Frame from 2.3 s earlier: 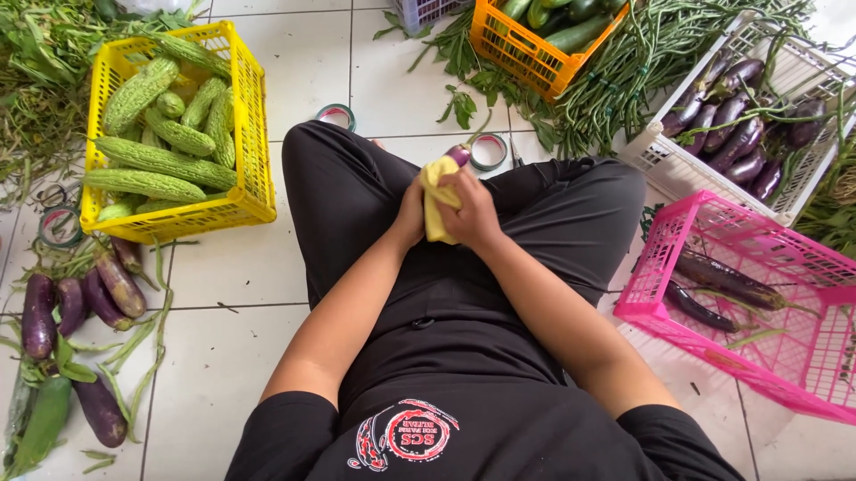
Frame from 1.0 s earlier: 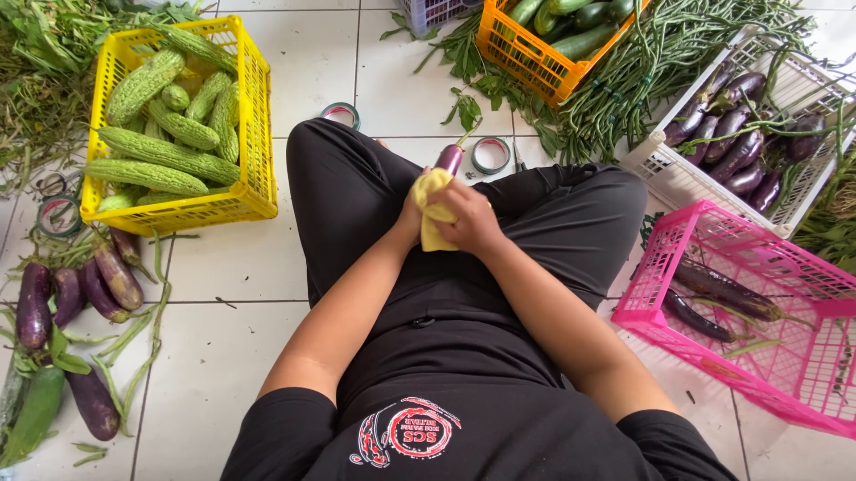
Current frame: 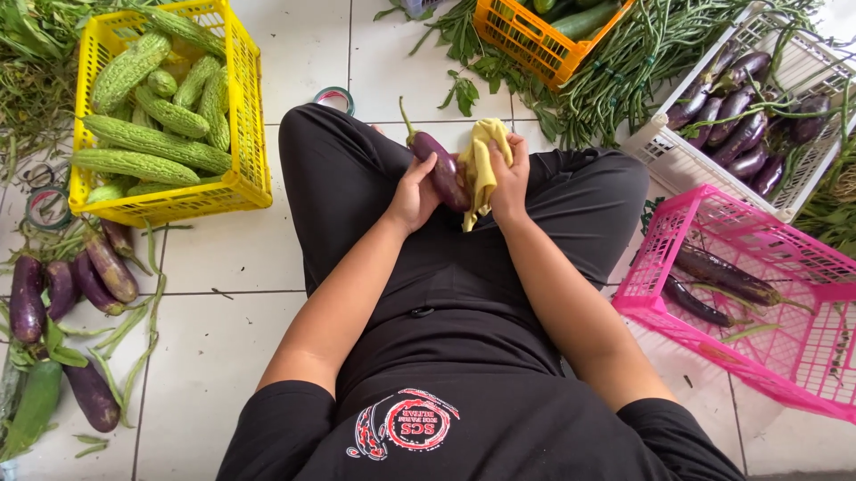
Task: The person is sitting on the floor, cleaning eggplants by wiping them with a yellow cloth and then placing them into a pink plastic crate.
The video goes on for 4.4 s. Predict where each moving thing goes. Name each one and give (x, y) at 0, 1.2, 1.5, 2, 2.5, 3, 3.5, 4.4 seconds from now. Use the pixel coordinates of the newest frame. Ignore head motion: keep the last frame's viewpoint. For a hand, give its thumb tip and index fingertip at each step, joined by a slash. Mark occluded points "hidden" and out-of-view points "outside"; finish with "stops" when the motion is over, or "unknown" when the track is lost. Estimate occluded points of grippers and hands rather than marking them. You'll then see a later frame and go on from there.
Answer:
purple eggplant with green stem: (439, 170) (424, 163) (441, 170) (461, 188) (455, 190) (448, 176) (433, 176) (415, 146)
yellow cloth: (483, 163) (472, 177) (458, 176) (483, 171) (470, 172) (459, 178) (439, 144) (453, 163)
left hand: (434, 152)/(438, 144) (425, 153)/(438, 147) (444, 166)/(460, 164) (464, 180)/(474, 179) (462, 172)/(472, 173) (453, 162)/(462, 162) (435, 162)/(444, 153) (414, 145)/(406, 140)
right hand: (494, 143)/(503, 142) (498, 144)/(486, 145) (457, 174)/(468, 158) (481, 156)/(493, 146) (472, 163)/(481, 146) (454, 172)/(466, 156) (432, 178)/(427, 159) (443, 175)/(453, 145)

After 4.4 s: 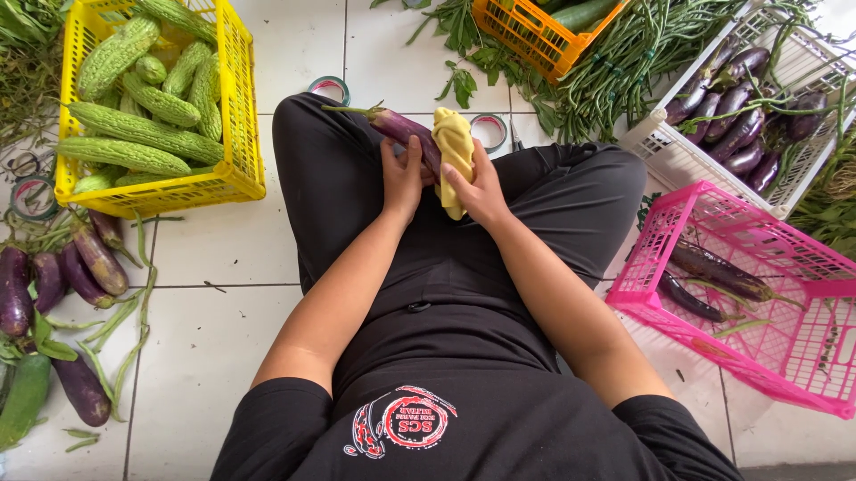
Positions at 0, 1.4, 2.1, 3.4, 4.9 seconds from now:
purple eggplant with green stem: (415, 139) (455, 170) (449, 181) (448, 177) (456, 184)
yellow cloth: (453, 156) (485, 141) (470, 147) (442, 167) (465, 157)
left hand: (414, 138)/(405, 133) (467, 170)/(464, 166) (434, 157)/(458, 170) (418, 146)/(449, 152) (434, 154)/(455, 158)
right hand: (443, 168)/(453, 139) (476, 143)/(490, 121) (487, 142)/(490, 134) (442, 173)/(459, 149) (466, 150)/(481, 136)

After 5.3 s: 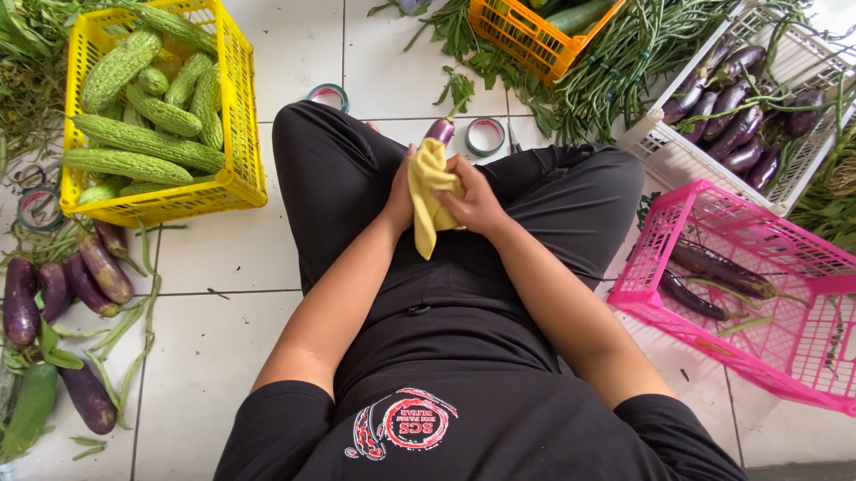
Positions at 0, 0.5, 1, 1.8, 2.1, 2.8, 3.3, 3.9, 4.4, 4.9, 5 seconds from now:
purple eggplant with green stem: (433, 154) (434, 171) (439, 144) (415, 145) (452, 168) (456, 193) (433, 152) (412, 140) (433, 167) (423, 156) (428, 158)
yellow cloth: (431, 191) (450, 181) (459, 168) (466, 160) (486, 147) (481, 152) (446, 169) (430, 184) (480, 172) (481, 158) (479, 160)
left hand: (414, 146)/(430, 148) (420, 153)/(443, 156) (428, 150)/(435, 134) (415, 144)/(417, 126) (451, 165)/(458, 152) (461, 183)/(463, 164) (424, 150)/(437, 147) (399, 144)/(405, 136) (469, 185)/(453, 144) (444, 168)/(444, 147) (453, 172)/(449, 152)
right hand: (432, 189)/(438, 177) (451, 173)/(457, 159) (459, 159)/(455, 160) (465, 153)/(466, 146) (484, 147)/(492, 133) (479, 149)/(488, 144) (450, 176)/(455, 157) (429, 197)/(438, 173) (482, 144)/(469, 156) (472, 161)/(475, 150) (480, 144)/(474, 150)

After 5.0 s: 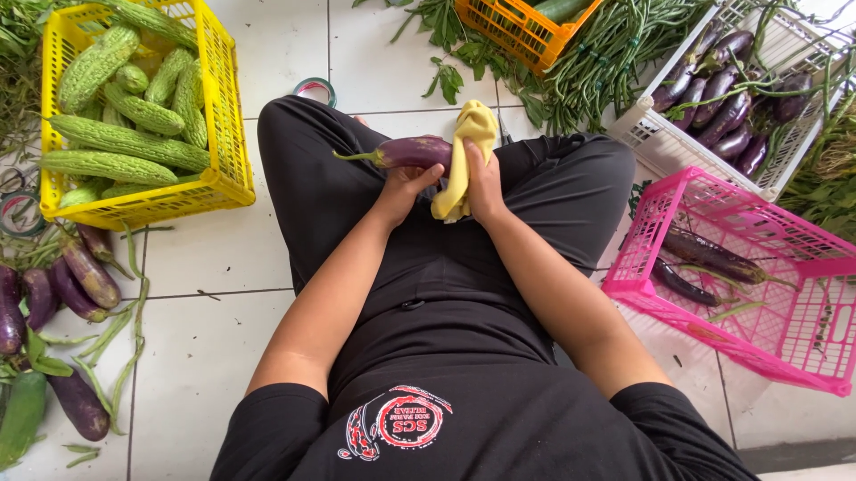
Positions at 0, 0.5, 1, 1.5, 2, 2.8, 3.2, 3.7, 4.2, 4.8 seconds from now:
purple eggplant with green stem: (416, 154) (402, 140) (407, 149) (407, 149) (426, 192) (398, 149) (450, 173) (443, 171) (409, 148) (409, 150)
yellow cloth: (467, 155) (454, 161) (456, 174) (463, 161) (431, 160) (414, 204) (468, 150) (463, 150) (412, 194) (407, 198)
left hand: (441, 168)/(437, 148) (417, 147)/(416, 132) (431, 159)/(427, 144) (396, 139)/(418, 126) (420, 160)/(441, 160) (373, 131)/(411, 143) (447, 166)/(459, 156) (445, 168)/(447, 152) (454, 173)/(460, 158) (459, 161)/(460, 156)
right hand: (468, 138)/(461, 145) (462, 146)/(458, 140) (454, 139)/(447, 154) (455, 148)/(463, 148) (429, 182)/(434, 161) (413, 207)/(418, 187) (470, 142)/(477, 141) (467, 147)/(475, 135) (419, 194)/(422, 174) (414, 196)/(419, 187)

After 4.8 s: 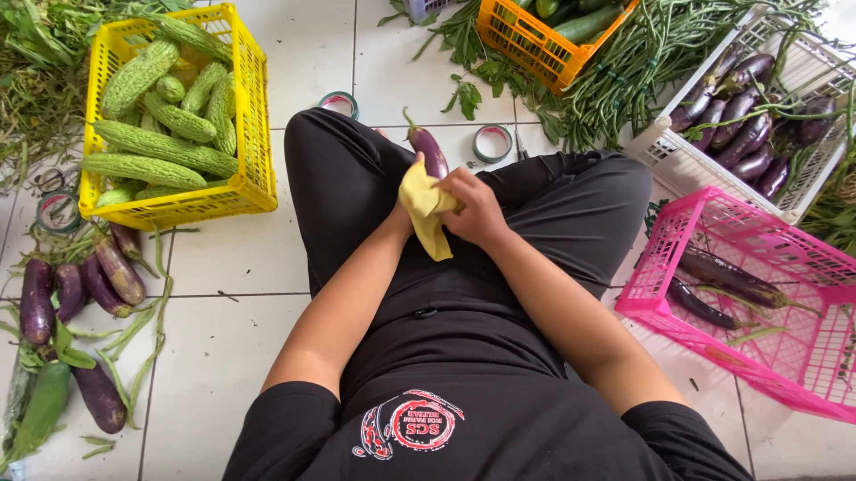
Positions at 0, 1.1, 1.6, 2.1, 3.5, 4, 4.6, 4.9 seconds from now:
purple eggplant with green stem: (429, 158) (451, 185) (438, 188) (440, 189) (444, 177) (469, 163) (462, 171) (465, 184)
yellow cloth: (425, 204) (483, 181) (463, 191) (459, 189) (463, 195) (482, 189) (481, 187) (496, 183)
left hand: (478, 170)/(479, 165) (459, 184)/(452, 165) (444, 192)/(446, 176) (443, 193)/(450, 184) (452, 177)/(444, 164) (402, 172)/(385, 149) (476, 169)/(466, 187) (476, 179)/(474, 181)
right hand: (433, 202)/(438, 194) (480, 180)/(479, 160) (465, 180)/(466, 179) (461, 178)/(467, 178) (466, 193)/(469, 183) (471, 177)/(478, 177) (464, 195)/(474, 175) (496, 176)/(488, 173)

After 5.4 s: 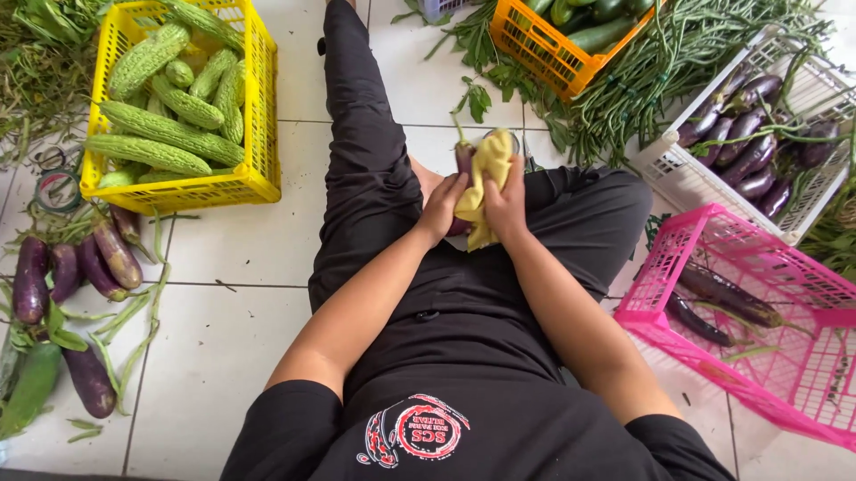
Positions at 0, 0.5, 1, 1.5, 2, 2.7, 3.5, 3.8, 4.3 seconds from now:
purple eggplant with green stem: (463, 184) (472, 192) (458, 185) (443, 173) (447, 179) (439, 171) (440, 169) (470, 205) (467, 199)
yellow cloth: (487, 183) (491, 178) (472, 185) (444, 201) (449, 203) (441, 208) (449, 207) (497, 180) (487, 182)
left hand: (464, 176)/(476, 178) (479, 190)/(482, 194) (455, 166)/(464, 195) (462, 187)/(476, 182) (452, 179)/(464, 186) (432, 166)/(453, 172) (435, 168)/(443, 167) (476, 195)/(485, 194) (478, 238)/(472, 192)
right hand: (489, 177)/(501, 156) (498, 163)/(504, 153) (474, 187)/(476, 166) (445, 206)/(451, 187) (457, 203)/(461, 177) (446, 214)/(449, 189) (447, 205)/(455, 184) (494, 172)/(508, 151) (487, 168)/(498, 157)

